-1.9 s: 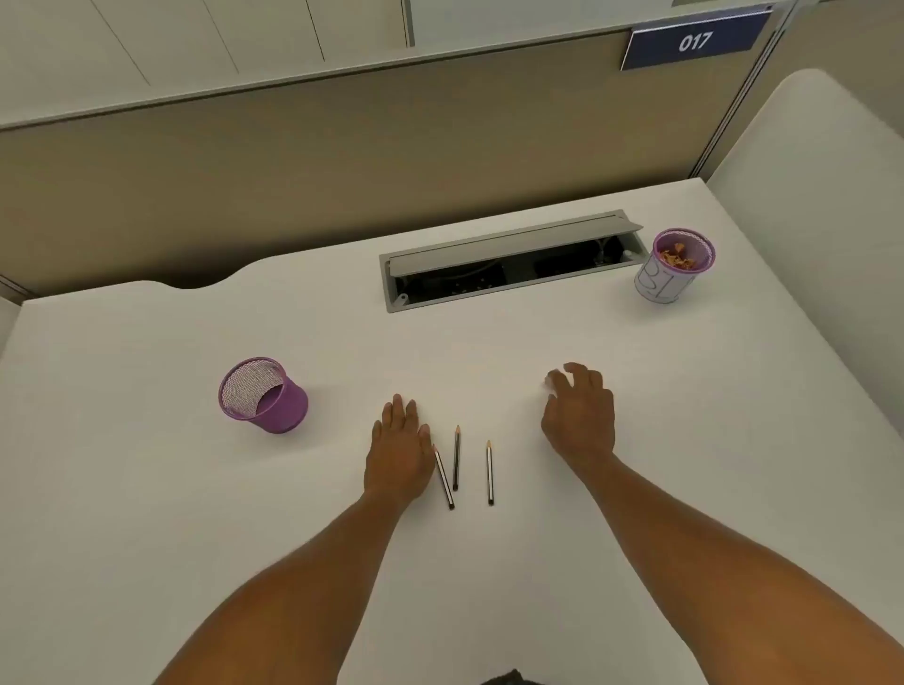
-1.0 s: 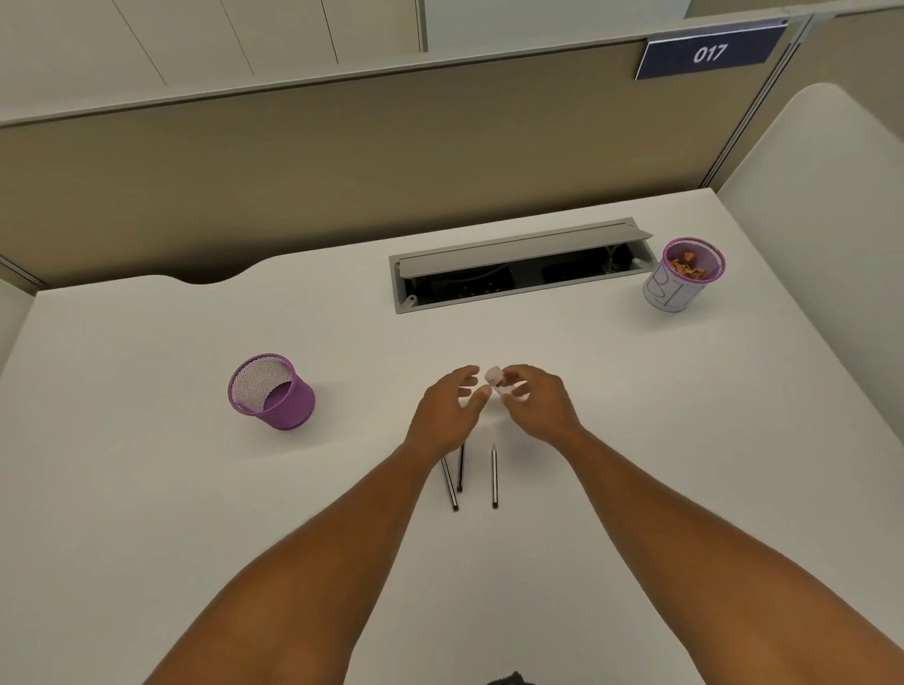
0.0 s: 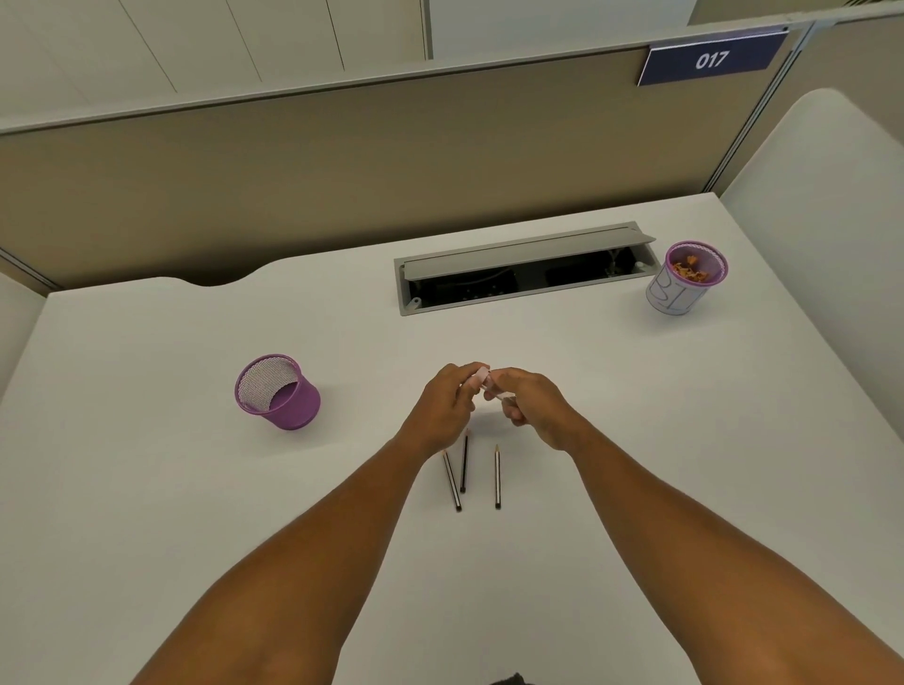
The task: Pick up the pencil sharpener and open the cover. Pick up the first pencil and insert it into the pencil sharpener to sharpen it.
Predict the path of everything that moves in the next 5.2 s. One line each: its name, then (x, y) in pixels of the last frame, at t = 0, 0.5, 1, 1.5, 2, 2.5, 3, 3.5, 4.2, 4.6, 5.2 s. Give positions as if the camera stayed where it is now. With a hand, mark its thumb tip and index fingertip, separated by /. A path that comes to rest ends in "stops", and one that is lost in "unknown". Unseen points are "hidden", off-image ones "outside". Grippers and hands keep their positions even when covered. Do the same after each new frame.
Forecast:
pink pencil sharpener: (484, 379) (476, 382) (468, 375) (433, 372) (431, 381) (446, 381) (456, 388) (460, 381) (468, 374) (459, 367) (470, 358)
short striped pencil: (497, 477) (497, 477) (497, 477) (497, 477) (511, 474) (505, 389) (499, 381) (500, 374) (491, 376) (486, 375) (494, 365)
left hand: (478, 370)/(493, 379) (456, 363)/(476, 374) (482, 378)/(486, 368) (448, 372)/(444, 362) (448, 386)/(442, 378) (455, 391)/(448, 378) (461, 399)/(460, 384) (468, 383)/(466, 368) (470, 371)/(472, 358) (458, 362)/(455, 347) (463, 355)/(466, 345)
right hand: (498, 374)/(485, 386) (490, 379)/(478, 385) (485, 382)/(475, 380) (490, 443)/(510, 434) (507, 460)/(510, 449) (512, 390)/(500, 385) (490, 382)/(482, 378) (486, 378)/(496, 367) (506, 366)/(513, 385) (496, 378)/(495, 385) (505, 352)/(505, 380)

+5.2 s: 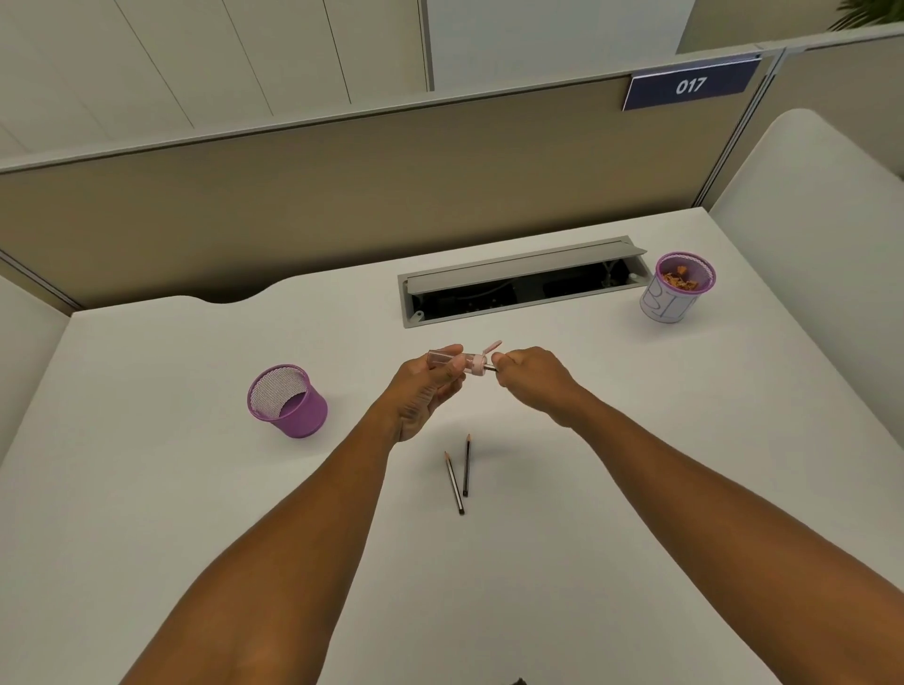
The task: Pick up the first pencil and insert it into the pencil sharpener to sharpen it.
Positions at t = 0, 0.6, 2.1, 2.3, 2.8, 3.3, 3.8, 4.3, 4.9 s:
pink pencil sharpener: (469, 363) (460, 359) (459, 373) (463, 380) (461, 381) (469, 391) (465, 399) (475, 393) (472, 380)
short striped pencil: (492, 369) (485, 363) (491, 384) (488, 387) (486, 395) (495, 402) (499, 416) (507, 408) (501, 397)
left hand: (463, 360)/(465, 351) (452, 357)/(456, 350) (453, 374)/(456, 361) (456, 382)/(459, 368) (453, 380)/(456, 368) (462, 390)/(467, 378) (455, 397)/(459, 385) (467, 393)/(470, 377) (462, 378)/(467, 373)
right hand: (502, 356)/(503, 383) (502, 362)/(510, 378) (494, 379)/(501, 382) (503, 379)/(508, 396) (494, 382)/(494, 390) (512, 386)/(521, 414) (508, 409)/(509, 405) (529, 391)/(536, 419) (520, 385)/(528, 399)

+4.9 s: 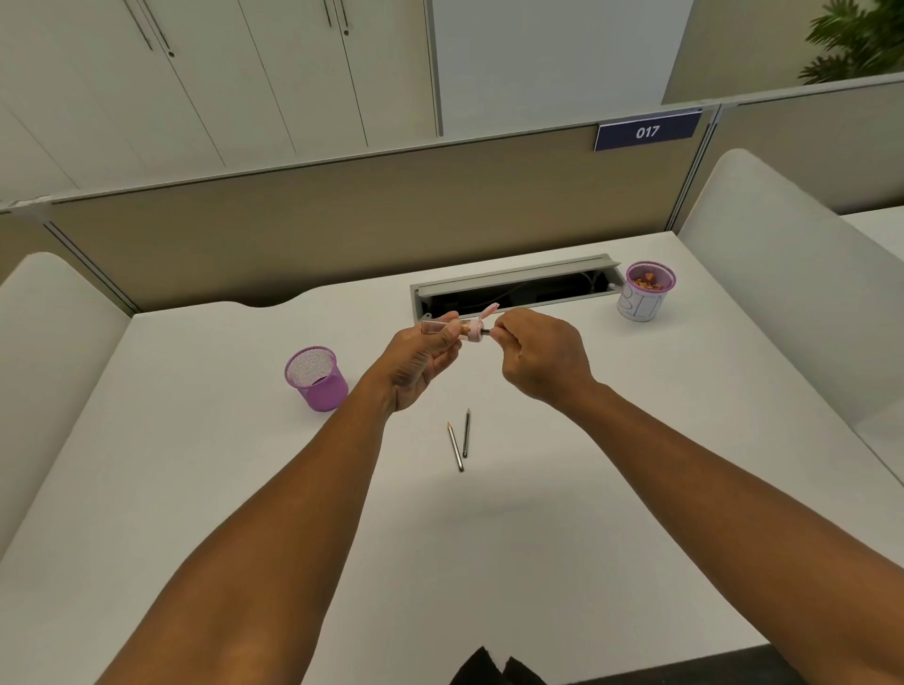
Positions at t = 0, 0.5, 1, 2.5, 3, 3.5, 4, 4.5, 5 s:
pink pencil sharpener: (468, 329) (472, 324) (477, 320) (487, 317) (487, 319) (470, 327) (456, 340) (453, 361) (458, 380)
short striped pencil: (487, 332) (491, 326) (498, 321) (510, 318) (511, 324) (499, 332) (496, 353) (497, 400) (481, 413)
left hand: (459, 327)/(463, 325) (464, 322)/(467, 313) (469, 320)/(471, 309) (479, 317)/(481, 307) (482, 318)/(481, 304) (462, 327)/(464, 318) (448, 342)/(446, 331) (443, 361)/(442, 352) (449, 378)/(447, 371)
right hand: (502, 328)/(508, 341) (497, 321)/(497, 335) (511, 315)/(519, 336) (518, 319)/(521, 325) (523, 325)/(516, 340) (508, 321)/(511, 339) (509, 362)/(503, 360) (513, 410)/(499, 403) (493, 420)/(490, 421)

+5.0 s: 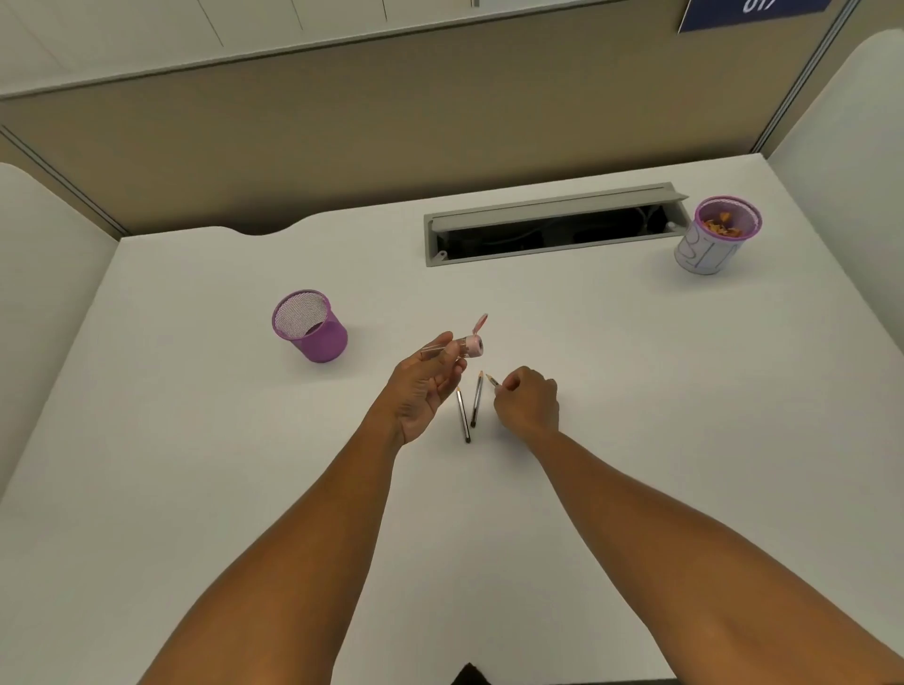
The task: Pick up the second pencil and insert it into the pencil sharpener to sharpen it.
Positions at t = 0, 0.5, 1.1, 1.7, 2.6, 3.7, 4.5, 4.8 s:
pink pencil sharpener: (468, 347) (468, 350) (462, 348) (461, 323) (478, 296) (475, 301) (466, 285) (468, 286)
short striped pencil: (494, 383) (493, 387) (496, 394) (499, 402) stops
short striped pencil: (476, 400) (476, 400) (475, 388) (502, 341) (511, 299) (505, 307) (492, 292) (493, 293)
left hand: (457, 346)/(455, 336) (458, 350)/(457, 339) (451, 349)/(451, 337) (450, 325)/(451, 313) (467, 292)/(469, 282) (467, 297)/(471, 284) (454, 282)/(462, 271) (459, 281)/(468, 270)
right hand: (508, 390)/(504, 392) (502, 394)/(502, 397) (480, 398)/(488, 393) (505, 349)/(497, 341) (515, 303)/(510, 295) (523, 301)/(512, 323) (512, 282)/(517, 309) (510, 282)/(504, 299)

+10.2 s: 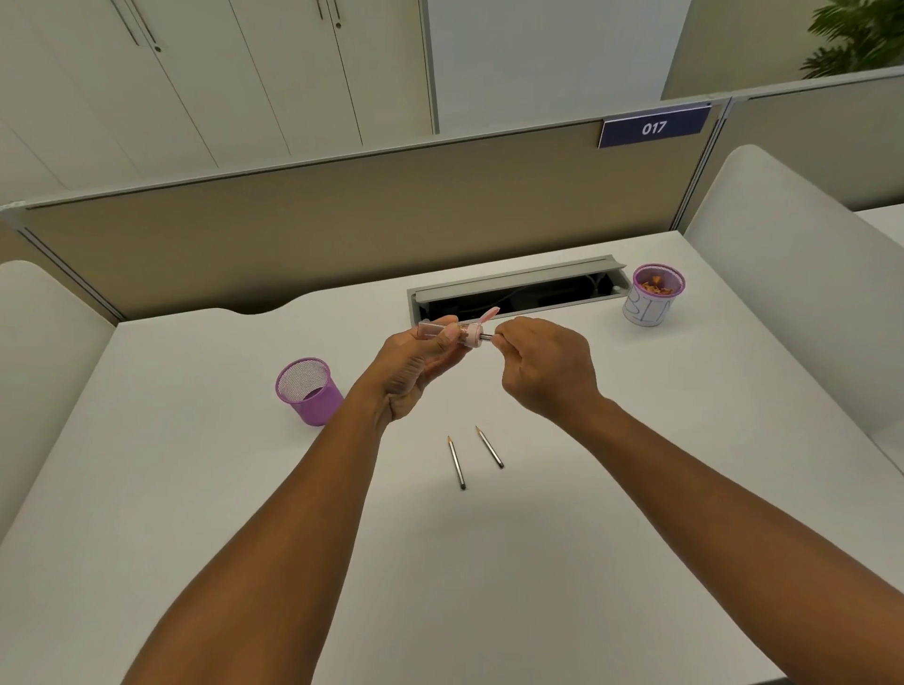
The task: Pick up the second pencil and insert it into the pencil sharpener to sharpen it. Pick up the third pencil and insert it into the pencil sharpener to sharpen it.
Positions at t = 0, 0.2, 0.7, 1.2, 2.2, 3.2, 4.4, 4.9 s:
pink pencil sharpener: (466, 335) (470, 335) (470, 335) (477, 339) (476, 337) (454, 349) (442, 385) (437, 384)
short striped pencil: (487, 336) (492, 338) (499, 341) (497, 340) (495, 341) (501, 365) (494, 435) hidden
left hand: (458, 331)/(462, 325) (460, 329)/(463, 320) (462, 326)/(465, 327) (468, 332)/(474, 332) (468, 336)/(470, 330) (446, 349)/(445, 336) (434, 384)/(435, 382) (429, 383)/(428, 378)
right hand: (504, 338)/(504, 347) (509, 331)/(510, 352) (499, 344)/(500, 345) (512, 350)/(513, 351) (511, 346)/(513, 353) (514, 363)/(508, 376) (506, 440)/(501, 441) (448, 445)/(459, 443)

